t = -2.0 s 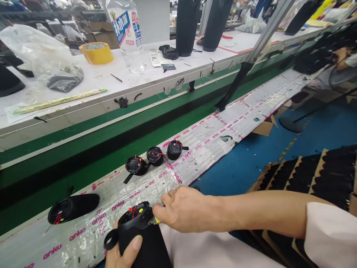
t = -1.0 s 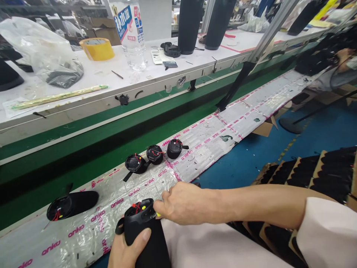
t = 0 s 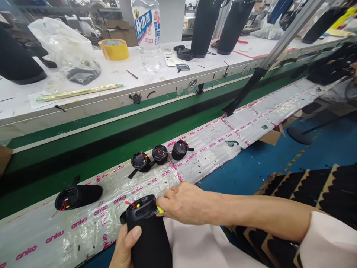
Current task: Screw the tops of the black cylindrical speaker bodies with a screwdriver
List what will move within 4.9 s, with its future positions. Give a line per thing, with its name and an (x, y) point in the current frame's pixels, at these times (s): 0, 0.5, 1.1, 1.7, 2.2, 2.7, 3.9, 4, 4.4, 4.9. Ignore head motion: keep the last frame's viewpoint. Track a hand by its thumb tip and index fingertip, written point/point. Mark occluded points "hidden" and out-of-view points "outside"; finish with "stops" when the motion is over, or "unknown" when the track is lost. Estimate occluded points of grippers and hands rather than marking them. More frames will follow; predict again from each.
left hand: (140, 221)/(138, 207) (142, 222)/(139, 205) (133, 220)/(152, 219) (135, 223)/(141, 208) (140, 222)/(138, 208) (137, 219)/(147, 211) (143, 224)/(146, 205) unknown
right hand: (159, 215)/(166, 205) (163, 211)/(168, 207) (162, 213)/(168, 202) (162, 212)/(168, 206) (176, 203)/(170, 206) (160, 214)/(166, 205) (156, 219)/(162, 205) (154, 220)/(161, 205) (159, 216)/(166, 206) (160, 215)/(167, 206)

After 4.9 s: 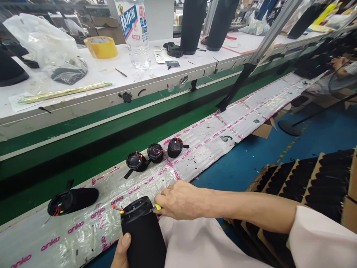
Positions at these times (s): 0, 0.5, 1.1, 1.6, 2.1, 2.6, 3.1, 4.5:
left hand: (128, 226)/(140, 214) (134, 226)/(141, 210) (135, 216)/(135, 208) (149, 215)/(135, 207) (143, 214)/(136, 203) (140, 217)/(132, 202) (145, 214)/(133, 208) (141, 213)/(134, 201)
right hand: (157, 212)/(163, 203) (157, 209)/(163, 200) (159, 207)/(164, 203) (157, 214)/(163, 207) (155, 215)/(160, 205) (156, 209)/(161, 203) (171, 205)/(164, 206) (165, 194)/(163, 196)

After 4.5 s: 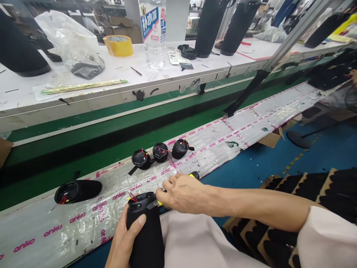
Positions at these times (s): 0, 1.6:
black cylindrical speaker body: (146, 232) (136, 192)
yellow and black hand tool: (161, 201) (190, 155)
left hand: (144, 209)/(137, 197) (141, 193)/(125, 185)
right hand: (169, 194)/(167, 196) (185, 159)/(185, 153)

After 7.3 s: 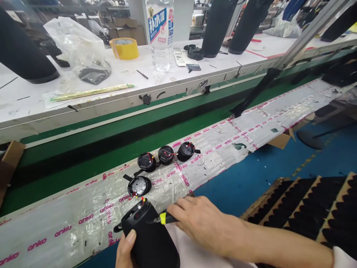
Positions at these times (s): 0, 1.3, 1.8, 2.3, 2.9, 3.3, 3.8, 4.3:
yellow and black hand tool: (165, 218) (162, 220) (170, 200) (167, 210) (163, 212) (164, 211) (166, 212) (167, 215)
left hand: (135, 226)/(139, 217) (147, 223)/(135, 219) (130, 226)/(148, 211) unknown
right hand: (177, 226)/(175, 221) (176, 222)/(173, 217) (173, 209)/(172, 200) (171, 218)/(175, 212) (170, 209)/(173, 205) (172, 208)/(173, 204) (170, 217)/(173, 203) (170, 223)/(177, 207)

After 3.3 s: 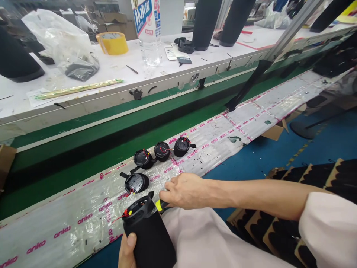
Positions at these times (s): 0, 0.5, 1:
left hand: (132, 228)/(141, 214) (136, 224)/(154, 212) (137, 225)/(143, 208)
right hand: (167, 201)/(169, 197) (166, 210)/(169, 196) (166, 215)/(172, 200)

